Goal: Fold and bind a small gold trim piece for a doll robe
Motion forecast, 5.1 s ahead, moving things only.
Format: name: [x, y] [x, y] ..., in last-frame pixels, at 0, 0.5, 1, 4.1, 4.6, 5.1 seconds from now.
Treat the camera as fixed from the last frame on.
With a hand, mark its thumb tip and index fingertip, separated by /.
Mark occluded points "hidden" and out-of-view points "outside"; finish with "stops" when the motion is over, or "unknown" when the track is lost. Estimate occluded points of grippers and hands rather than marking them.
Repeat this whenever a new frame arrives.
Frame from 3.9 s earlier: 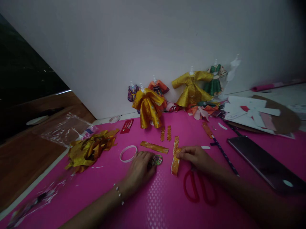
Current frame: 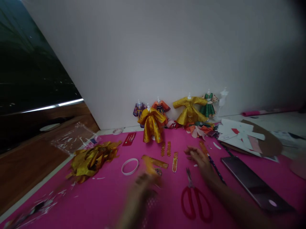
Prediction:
gold fabric strip with white edging: [151, 169] hidden hidden [176, 181] stops

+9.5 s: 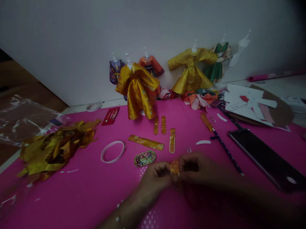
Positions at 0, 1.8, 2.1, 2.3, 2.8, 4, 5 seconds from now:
gold fabric strip with white edging: [175, 169] [175, 168] [175, 169] [175, 169] [172, 166] stops
left hand: [181, 178]/[175, 177] [182, 180]/[177, 177] [182, 180]/[176, 178] [182, 181]/[176, 179] [179, 172]/[174, 174] [177, 172]/[173, 176] [176, 174]/[171, 178]

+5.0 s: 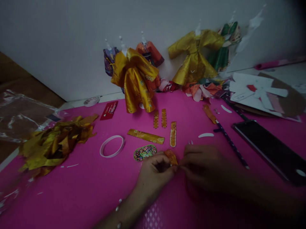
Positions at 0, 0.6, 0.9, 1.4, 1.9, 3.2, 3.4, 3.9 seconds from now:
gold fabric strip with white edging: [172, 159] [175, 161] [175, 164] [174, 172] [176, 171] [171, 161] [170, 158] [171, 156]
left hand: [177, 168]/[172, 172] [178, 167]/[175, 172] [178, 166]/[175, 172] [178, 163]/[173, 169] [178, 169]/[177, 165] [168, 161]/[173, 165] [166, 159]/[167, 163] [170, 164]/[176, 166]
right hand: [184, 165]/[183, 173] [186, 165]/[187, 170] [186, 164]/[187, 167] unknown

